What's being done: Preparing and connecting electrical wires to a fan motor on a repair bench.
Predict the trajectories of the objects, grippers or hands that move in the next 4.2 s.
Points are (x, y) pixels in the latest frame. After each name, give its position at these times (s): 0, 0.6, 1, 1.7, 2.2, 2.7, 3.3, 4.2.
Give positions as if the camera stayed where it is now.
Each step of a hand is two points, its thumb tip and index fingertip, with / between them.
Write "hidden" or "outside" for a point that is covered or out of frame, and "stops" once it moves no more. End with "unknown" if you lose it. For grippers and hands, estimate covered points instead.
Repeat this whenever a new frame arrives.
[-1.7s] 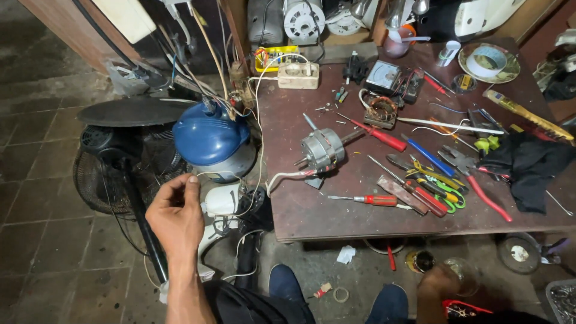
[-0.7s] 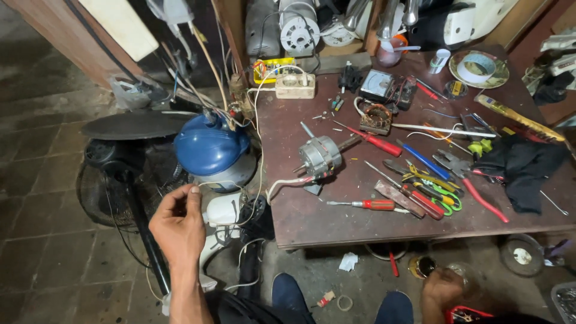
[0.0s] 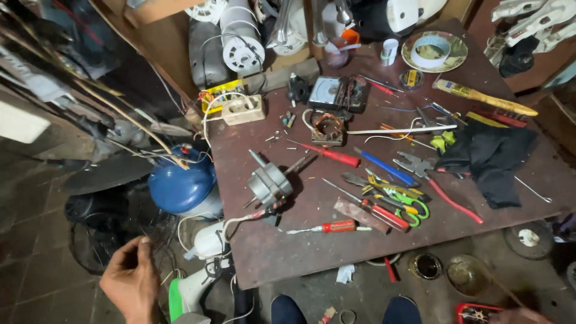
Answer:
thin wooden stick: (502, 288) (304, 166) (296, 167) (296, 167) (316, 192) (230, 241) (235, 235) (258, 241)
left hand: (142, 240)/(143, 237) (138, 233)/(139, 228) (142, 231)/(142, 226) (145, 229)/(145, 225) (136, 233)/(137, 229) (127, 244)/(128, 238) stops
right hand: (490, 273)/(492, 270) (319, 154)/(322, 159) (305, 156)/(309, 160) (303, 155)/(309, 162) (319, 183)/(324, 180) (234, 260)/(238, 261) (238, 249)/(241, 250) (264, 237)/(271, 243)

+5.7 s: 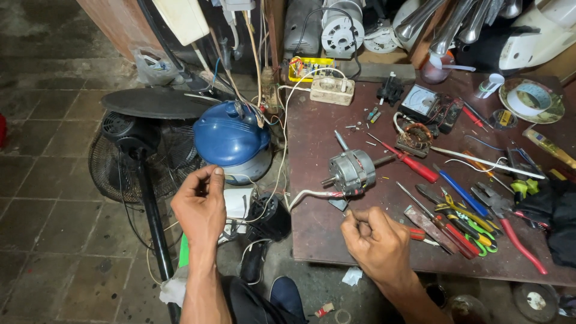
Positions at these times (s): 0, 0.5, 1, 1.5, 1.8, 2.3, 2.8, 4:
right hand: (353, 214)/(358, 225) (351, 213)/(356, 224) (351, 212)/(357, 223) (355, 213)/(361, 225) (356, 216)/(362, 224) outside (449, 303)/(447, 298) (435, 300)/(438, 311)

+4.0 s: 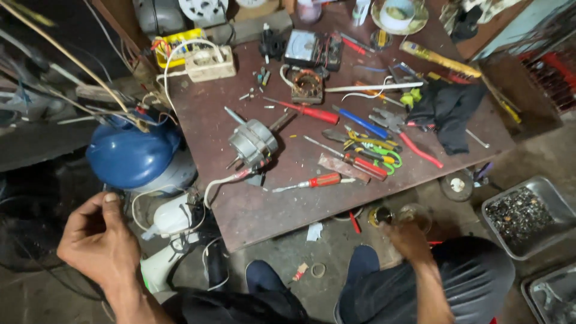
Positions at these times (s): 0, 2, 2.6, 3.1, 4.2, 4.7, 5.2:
black cloth rag: (450, 108) hidden (362, 234) (405, 232) (435, 127) (455, 107) (455, 107)
left hand: (107, 198)/(107, 195) (360, 224)/(366, 202) (341, 223)/(357, 216) (370, 286)/(385, 258) (52, 271)/(62, 276) (44, 278)/(56, 284) (33, 295)/(47, 305)

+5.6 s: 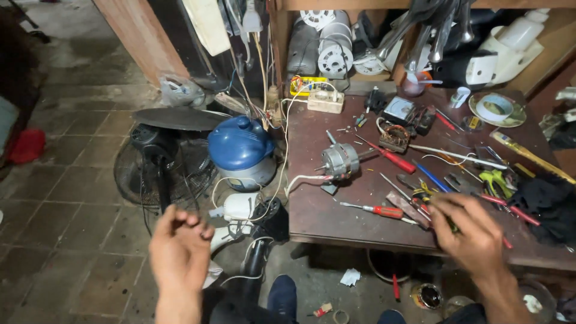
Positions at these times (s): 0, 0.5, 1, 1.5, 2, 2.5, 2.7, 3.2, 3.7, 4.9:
left hand: (170, 209)/(179, 222) (247, 161)/(253, 179) (232, 160)/(238, 182) (324, 281)/(317, 274) (326, 288)/(316, 267) (327, 290)/(317, 274) (325, 289)/(316, 272) (317, 288)/(316, 273) (328, 292)/(314, 275) (328, 290)/(318, 273)
right hand: (434, 207)/(433, 202) (449, 219)/(447, 215) (444, 212)/(445, 209) (434, 212)/(442, 226) (439, 213)/(445, 229) (437, 212)/(443, 227) (438, 212)/(445, 229) (437, 212)/(442, 225) (437, 213)/(443, 227) (438, 211)/(442, 221)

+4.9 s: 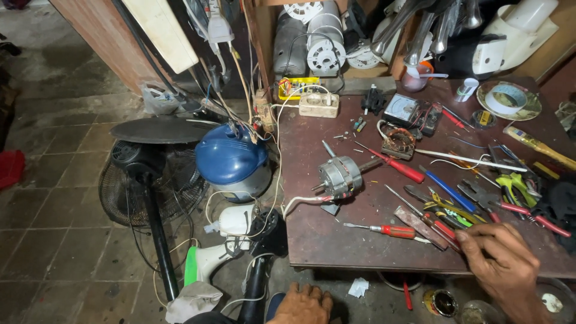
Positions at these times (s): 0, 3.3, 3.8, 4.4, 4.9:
white plug with cord: (328, 99) (329, 99) (324, 100) (306, 91) (299, 134)
right hand: (461, 232)/(465, 243) (338, 107)/(334, 103) (335, 110)/(334, 106) (326, 113)/(327, 112) (372, 165)/(368, 151)

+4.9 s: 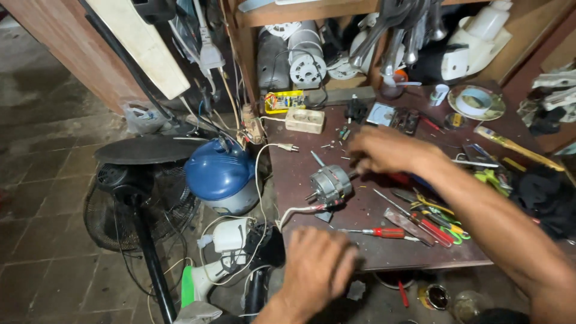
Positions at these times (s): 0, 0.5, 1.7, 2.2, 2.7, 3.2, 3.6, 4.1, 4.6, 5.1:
silver fan motor: (330, 184) (332, 183) (323, 185) (274, 181) (304, 188) (311, 190) stops
small metal pin: hidden hidden hidden hidden hidden (345, 149) (368, 188) (381, 194) (357, 212) (344, 204)
left hand: (356, 250)/(347, 241) (350, 205)/(334, 182) (334, 207)/(314, 174) (289, 194)/(258, 181) (316, 204)/(297, 195) (322, 206)/(301, 190) (330, 213)/(318, 207) (356, 219)/(348, 215) (348, 215)/(345, 210) (350, 211)/(348, 207)
right hand: (359, 172)/(354, 159) (362, 175)/(365, 171) (392, 170)/(389, 161) (374, 164)/(378, 162) (324, 159)/(328, 157) (350, 153)/(347, 151) (372, 182)/(381, 198) (379, 215)/(386, 184) (379, 195)/(372, 191) (347, 199)/(343, 191)

